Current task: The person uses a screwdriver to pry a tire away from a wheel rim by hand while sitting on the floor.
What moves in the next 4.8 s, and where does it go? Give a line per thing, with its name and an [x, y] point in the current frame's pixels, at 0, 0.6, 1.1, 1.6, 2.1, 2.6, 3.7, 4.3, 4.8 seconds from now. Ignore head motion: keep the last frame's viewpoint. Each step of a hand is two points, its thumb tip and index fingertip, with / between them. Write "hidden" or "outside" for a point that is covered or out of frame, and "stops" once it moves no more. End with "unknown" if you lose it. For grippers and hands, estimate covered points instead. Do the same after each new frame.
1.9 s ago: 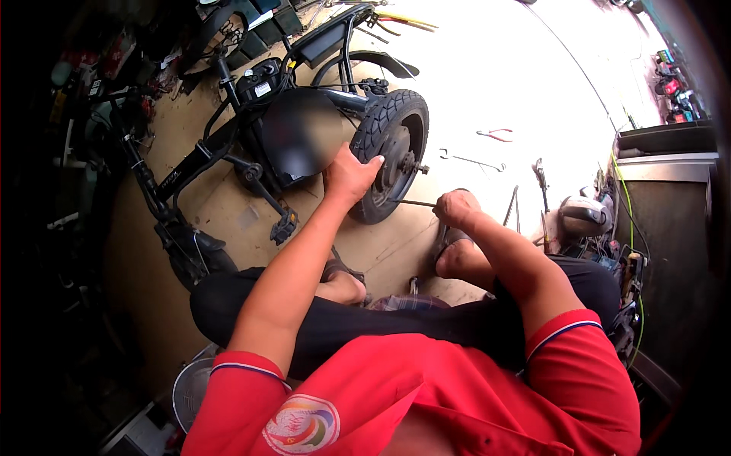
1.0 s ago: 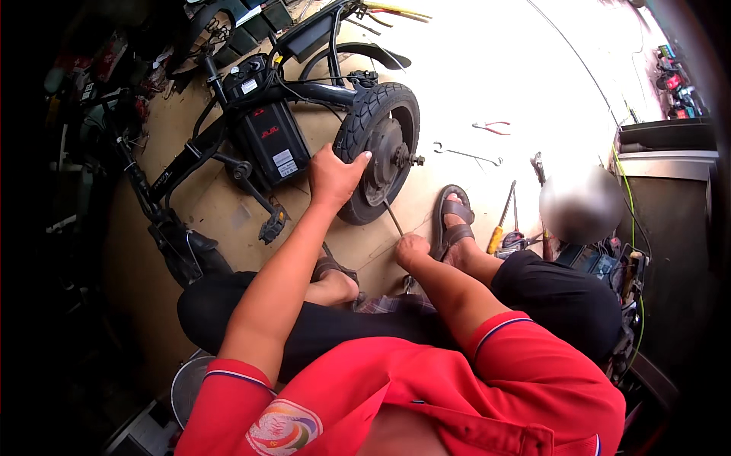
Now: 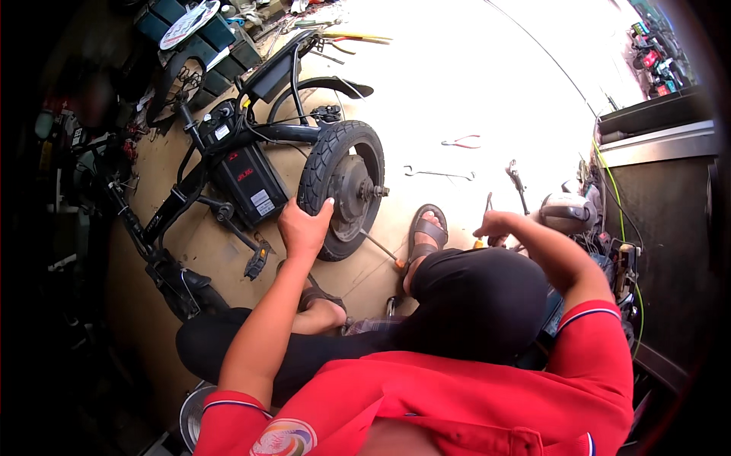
yellow-handled screwdriver: [485, 217] [489, 224] [426, 180] [383, 182] [385, 173] [405, 123] [394, 207] [374, 206] [397, 197]
left hand: [328, 200]/[309, 199] [326, 204]/[307, 203] [324, 206]/[310, 201] [325, 204]/[309, 201] [327, 205]/[310, 202] [331, 213]/[312, 208] [347, 182]/[325, 177] stops
right hand: [474, 235]/[486, 238] [486, 249]/[497, 249] [421, 224]/[418, 216] [389, 215]/[387, 209] [391, 201]/[394, 188] [422, 119]/[417, 120] [384, 240]/[376, 236] [360, 242]/[351, 230] [390, 231]/[383, 222]

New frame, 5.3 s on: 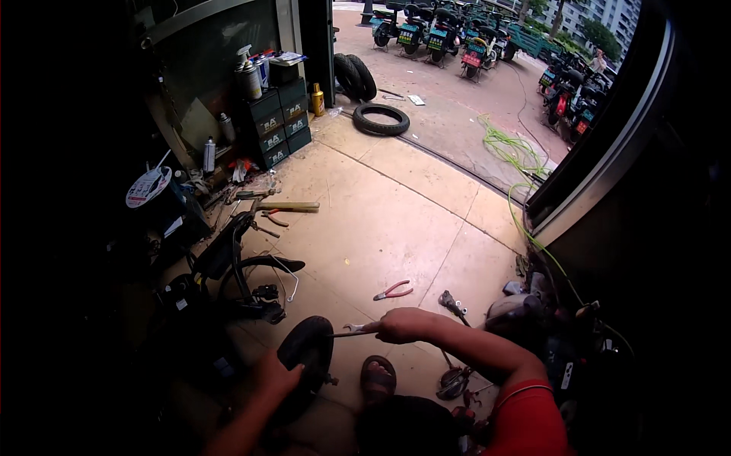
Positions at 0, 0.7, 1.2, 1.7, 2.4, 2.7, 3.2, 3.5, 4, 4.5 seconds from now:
hub-motor wheel with black tire: [303, 365] [298, 370] [302, 366] [303, 365] [296, 363] [292, 376] [296, 378] [295, 385] [282, 381] [278, 383]
yellow-handled screwdriver: [363, 333] [355, 337] [360, 332] [362, 334] [348, 329] [346, 359] [348, 360] [347, 329] [345, 366] [294, 385]
left hand: [301, 368]/[282, 356] [285, 399]/[251, 394] [292, 409]/[261, 388] [288, 407]/[270, 392] [287, 399]/[268, 393] [298, 376]/[269, 362] [298, 380]/[273, 369] [291, 388]/[270, 377] [278, 368]/[259, 364] [274, 365]/[253, 364]
right hand: [378, 337]/[363, 332] [376, 336]/[359, 336] [383, 332]/[369, 331] [382, 343]/[368, 336] [366, 336]/[355, 331] [366, 362]/[351, 356] [364, 359]/[357, 357] [364, 320]/[364, 318] [376, 383]/[371, 378] [285, 399]/[293, 396]

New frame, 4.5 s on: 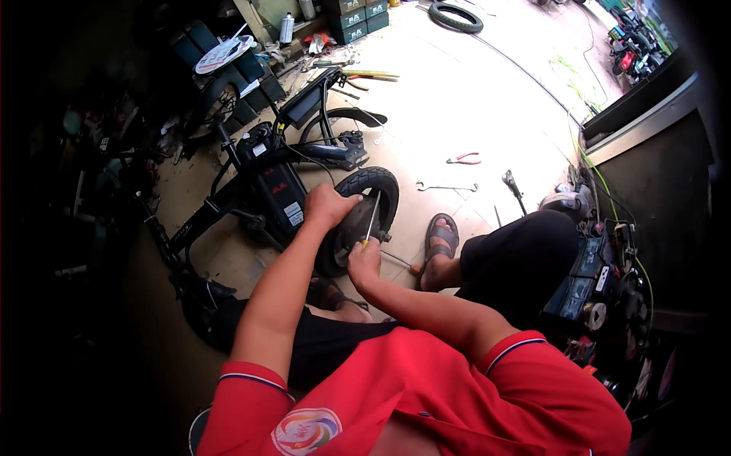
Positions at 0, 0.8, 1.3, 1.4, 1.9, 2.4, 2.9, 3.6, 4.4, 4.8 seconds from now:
yellow-handled screwdriver: [370, 228] [380, 228] [382, 222] [385, 221] [405, 212] [429, 181] [428, 181] [424, 184] [422, 191] [411, 186]
left hand: [360, 199]/[335, 201] [366, 196]/[343, 199] [368, 193]/[345, 194] [366, 194]/[345, 196] [359, 202]/[339, 201] [375, 213]/[351, 204] [352, 231]/[322, 220] [362, 219]/[333, 207] [385, 202]/[354, 202] [375, 205]/[348, 204]
right hand: [358, 242]/[365, 241] [374, 242]/[380, 240] [374, 236]/[382, 233] [380, 236]/[388, 233] [421, 224]/[419, 223] [454, 180]/[453, 182] [449, 184]/[450, 183] [448, 187]/[448, 188] [443, 192]/[443, 193] [433, 178]/[435, 177]

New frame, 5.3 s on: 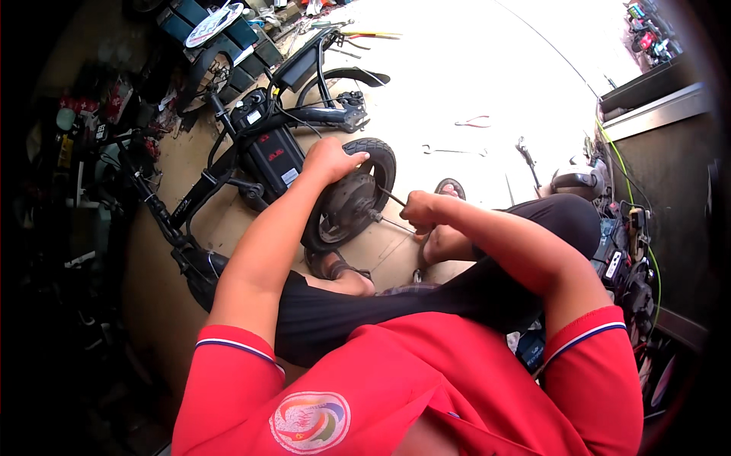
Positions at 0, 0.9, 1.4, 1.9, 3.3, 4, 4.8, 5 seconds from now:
yellow-handled screwdriver: [400, 202] [359, 189] [387, 196] [409, 171] [420, 160] [420, 158] [379, 204] [374, 200]
left hand: [366, 158]/[336, 159] [360, 150]/[329, 156] [357, 155]/[327, 160] [357, 160]/[330, 164] [340, 195]/[311, 188] [358, 175]/[329, 181] [359, 161]/[332, 167] [366, 158]/[339, 164]
right hand: [411, 228]/[418, 223] [345, 202]/[352, 204] [394, 211]/[398, 212] [425, 187]/[428, 186] [442, 161]/[442, 161] [430, 159]/[430, 162] [375, 236]/[380, 233] [372, 238]/[372, 233]

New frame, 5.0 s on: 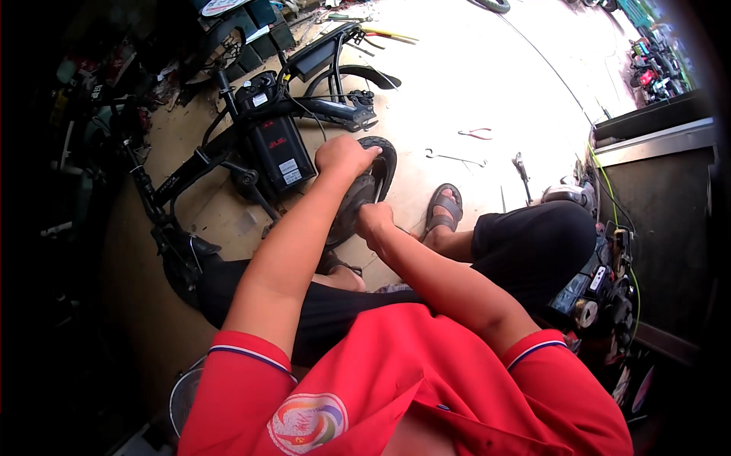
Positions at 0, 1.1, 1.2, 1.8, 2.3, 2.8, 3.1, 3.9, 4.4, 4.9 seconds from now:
hub-motor wheel with black tire: [361, 192] [347, 201] [351, 200] [355, 194] [366, 191] [361, 190] [369, 186] [387, 171] [391, 170] [377, 184]
orange-handled screwdriver: [400, 223] [400, 223] [400, 223] [400, 223] [400, 223] [391, 226] [392, 228] [478, 151] [494, 185] [494, 185]
yellow-handled screwdriver: [377, 196] [414, 191] [418, 189] [412, 163] [444, 196] [386, 239] [383, 239] [468, 158] [481, 199] [481, 199]
left hand: [380, 152]/[350, 155] [365, 157]/[334, 171] [364, 157]/[332, 172] [364, 170]/[335, 173] [373, 154]/[357, 171] [354, 160]/[352, 186] [368, 154]/[367, 178] [388, 177]/[383, 189] [392, 171]/[393, 178] [386, 159]/[383, 182]
right hand: [371, 234]/[371, 229] [434, 199]/[431, 201] [434, 194]/[432, 197] [426, 147]/[428, 151] [461, 190]/[450, 193] [409, 246]/[402, 243] [403, 244]/[399, 242] [479, 179]/[481, 177] [508, 110]/[493, 108] [386, 116]/[373, 130]

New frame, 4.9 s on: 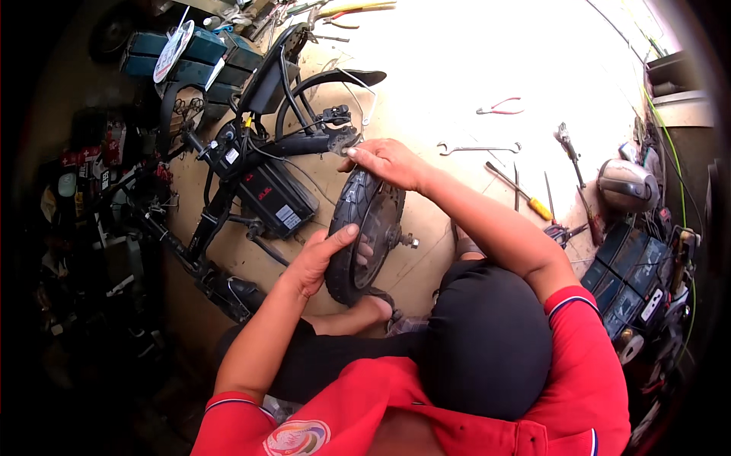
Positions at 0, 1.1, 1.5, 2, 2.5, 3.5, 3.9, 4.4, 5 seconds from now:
hub-motor wheel with black tire: [365, 231] [368, 189] [352, 173] [350, 171] [354, 169] [345, 158] [351, 163] [351, 163] hidden
left hand: [353, 220]/[367, 235] [299, 195]/[332, 203] [279, 159]/[307, 163] [272, 155]/[298, 158] [273, 155]/[289, 162] [269, 131]/[267, 118] [268, 353]/[261, 317] [243, 338]/[254, 318] unknown
right hand: [350, 149]/[349, 161] [391, 98]/[386, 122] [400, 101]/[394, 109] [426, 142]/[426, 137] [509, 214]/[504, 207] [545, 268]/[555, 258] [536, 413]/[545, 378] [649, 376]/[639, 372] unknown

